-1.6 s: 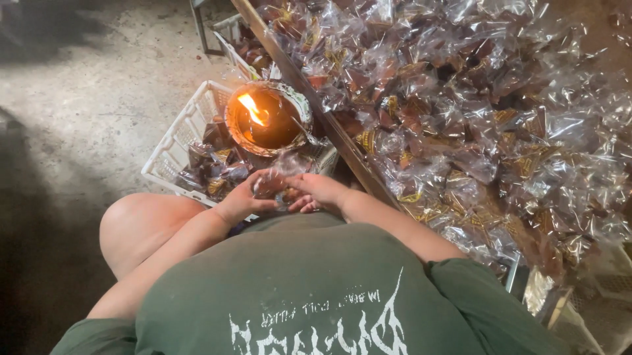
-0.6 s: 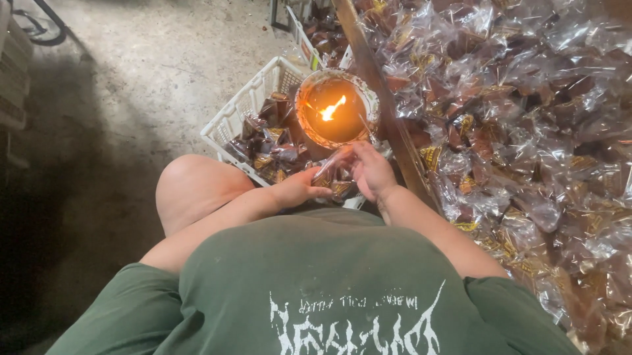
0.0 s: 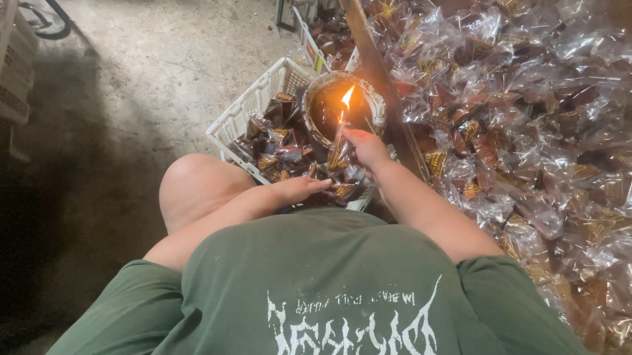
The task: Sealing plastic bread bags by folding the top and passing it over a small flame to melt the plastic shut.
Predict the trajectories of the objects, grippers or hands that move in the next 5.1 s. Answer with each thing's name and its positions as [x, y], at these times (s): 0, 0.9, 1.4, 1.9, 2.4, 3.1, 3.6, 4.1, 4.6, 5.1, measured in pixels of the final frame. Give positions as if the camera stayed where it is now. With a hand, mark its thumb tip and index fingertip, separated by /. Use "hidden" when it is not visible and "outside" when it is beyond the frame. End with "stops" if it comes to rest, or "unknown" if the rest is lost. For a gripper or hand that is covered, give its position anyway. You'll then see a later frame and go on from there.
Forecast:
bread in clear plastic bag: hidden [446, 152] [327, 180] [332, 176] [334, 173] [329, 165] hidden hidden hidden hidden
bread in clear plastic bag: hidden hidden hidden hidden hidden hidden [439, 137] [356, 161] [331, 183] [335, 178]
left hand: [335, 183]/[330, 191] [318, 168]/[314, 161] [324, 182]/[327, 169] [320, 166]/[320, 153] [341, 193]/[345, 184] [314, 169]/[320, 164] [291, 152]/[295, 154] [329, 192]/[329, 155] [323, 182]/[320, 177] [335, 197]/[330, 179]
right hand: [343, 127]/[344, 134] [438, 148]/[446, 142] [335, 190]/[344, 147] [348, 167]/[346, 171] [334, 158]/[330, 161] [339, 161]/[338, 164] [431, 155]/[444, 126] [373, 160]/[362, 159] [343, 171]/[339, 159] [360, 150]/[355, 151]

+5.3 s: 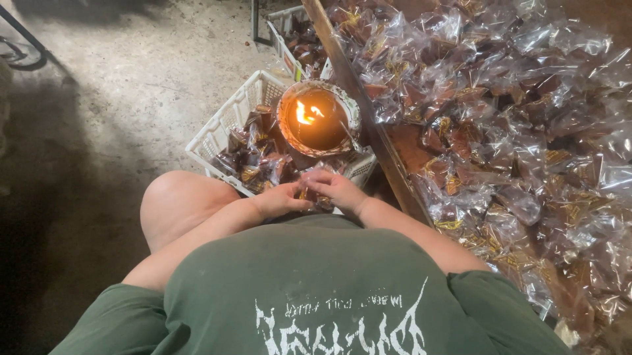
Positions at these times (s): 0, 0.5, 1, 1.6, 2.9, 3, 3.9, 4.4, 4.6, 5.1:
bread in clear plastic bag: [307, 190] [313, 197] [323, 159] [308, 181] hidden hidden hidden hidden hidden hidden
left hand: [314, 205]/[316, 193] [314, 187]/[317, 177] [281, 155]/[285, 147] [302, 182]/[306, 165] [304, 185]/[305, 169] [307, 192]/[308, 176] [296, 177]/[294, 163] [299, 174]/[303, 172] [298, 172]/[296, 170] [290, 168]/[286, 167]
right hand: [307, 181]/[303, 175] [308, 189]/[307, 187] [319, 149]/[322, 155] [310, 179]/[313, 191] [306, 202]/[311, 172] [312, 186]/[313, 185] [318, 181]/[320, 180] [313, 188]/[307, 178] [333, 167]/[336, 151] [328, 175]/[328, 175]

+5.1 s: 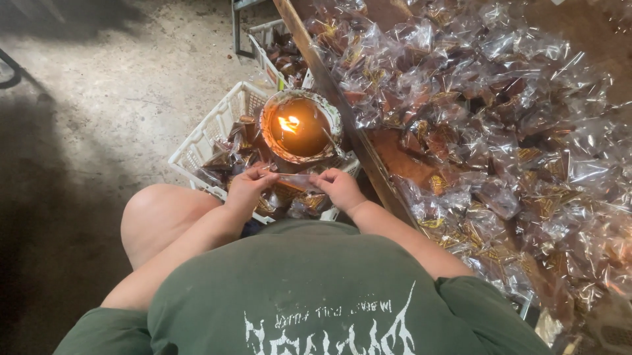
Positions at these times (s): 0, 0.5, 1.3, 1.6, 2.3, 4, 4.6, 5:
bread in clear plastic bag: [292, 186] [290, 194] [311, 161] [293, 188] hidden hidden hidden hidden
left hand: [275, 176]/[271, 176] [293, 210]/[296, 198] [280, 172]/[286, 169] [286, 189]/[289, 177] [274, 190]/[274, 192] [364, 295]/[351, 287] [295, 217]/[294, 220] [283, 202]/[280, 206]
right hand: [313, 182]/[314, 182] [293, 182]/[292, 161] [306, 147]/[308, 153] [297, 181]/[300, 188] [450, 170]/[475, 171] [461, 154]/[465, 143] [470, 168]/[497, 169] [476, 175]/[506, 168]

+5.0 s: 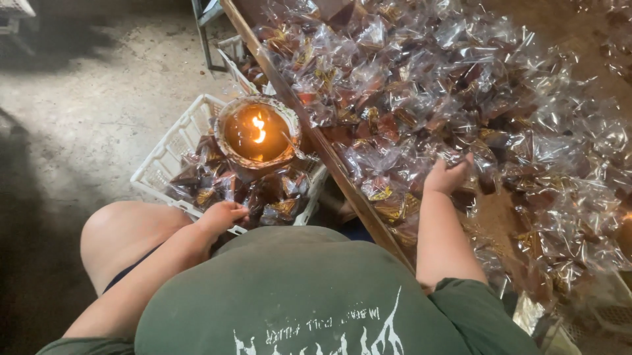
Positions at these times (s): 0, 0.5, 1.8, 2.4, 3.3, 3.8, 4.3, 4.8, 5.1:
bread in clear plastic bag: hidden [366, 134] [258, 192] [265, 172] hidden hidden hidden hidden hidden
bread in clear plastic bag: hidden hidden hidden hidden hidden [380, 147] [413, 131] [255, 203] [247, 202]
left hand: [249, 209]/[247, 214] [259, 209]/[254, 208] [266, 211]/[263, 197] [225, 177]/[229, 167] [231, 189]/[227, 190] [250, 205]/[252, 199] [243, 195]/[250, 194] [253, 206]/[256, 195] [240, 190]/[239, 190]
right hand: [438, 163]/[466, 154] [351, 134]/[356, 126] [271, 161]/[270, 161] [260, 160]/[264, 164] [317, 162]/[314, 152] [400, 139]/[397, 140] [421, 123]/[415, 129] [272, 197]/[280, 162] [269, 192]/[271, 191]

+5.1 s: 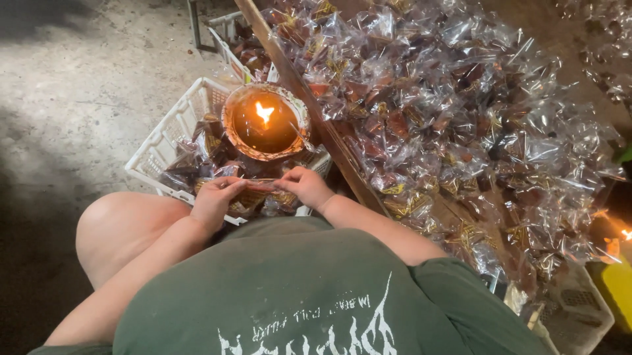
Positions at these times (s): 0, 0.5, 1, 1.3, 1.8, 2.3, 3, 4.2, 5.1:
bread in clear plastic bag: [254, 194] [265, 195] [269, 187] [272, 158] [261, 184] hidden hidden hidden hidden
bread in clear plastic bag: hidden hidden hidden hidden hidden [364, 137] [266, 195] [257, 192] [282, 159]
left hand: [246, 182]/[244, 181] [275, 210]/[274, 195] [237, 169]/[235, 154] [242, 173]/[248, 172] [253, 183]/[258, 171] [234, 182]/[227, 173] [269, 211]/[268, 189] [263, 208]/[268, 192] [251, 174]/[258, 176]
right hand: [277, 184]/[278, 183] [261, 181]/[255, 175] [268, 178]/[263, 180] [265, 140]/[273, 148] [265, 180]/[271, 194] [359, 147]/[354, 132] [277, 210]/[271, 165] [251, 197]/[246, 175] [278, 142]/[283, 145]

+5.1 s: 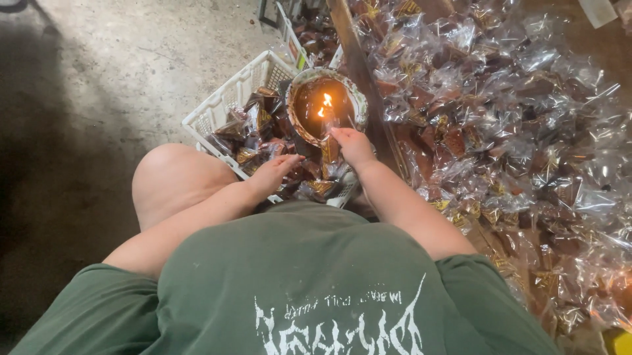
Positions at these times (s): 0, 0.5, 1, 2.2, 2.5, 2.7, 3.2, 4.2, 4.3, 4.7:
bread in clear plastic bag: [330, 146] [307, 178] hidden hidden hidden hidden hidden hidden hidden hidden
bread in clear plastic bag: [453, 142] [453, 142] [457, 141] [314, 179] [306, 177] [310, 176] [309, 173] [328, 158] [329, 146] [316, 167]
left hand: [298, 154]/[302, 157] [305, 178]/[301, 174] [295, 177]/[292, 171] [307, 183]/[306, 168] [299, 161]/[297, 160] [299, 166]/[296, 163] [294, 159]/[290, 161] [283, 144]/[293, 143] [289, 147]/[297, 155] [306, 173]/[309, 167]
right hand: [330, 128]/[333, 133] [328, 161]/[326, 167] [439, 147]/[459, 137] [329, 169]/[343, 138] [326, 173]/[327, 172] [333, 165]/[326, 165] [326, 169]/[327, 168] [328, 146]/[327, 151] [326, 130]/[329, 136] [318, 162]/[318, 160]

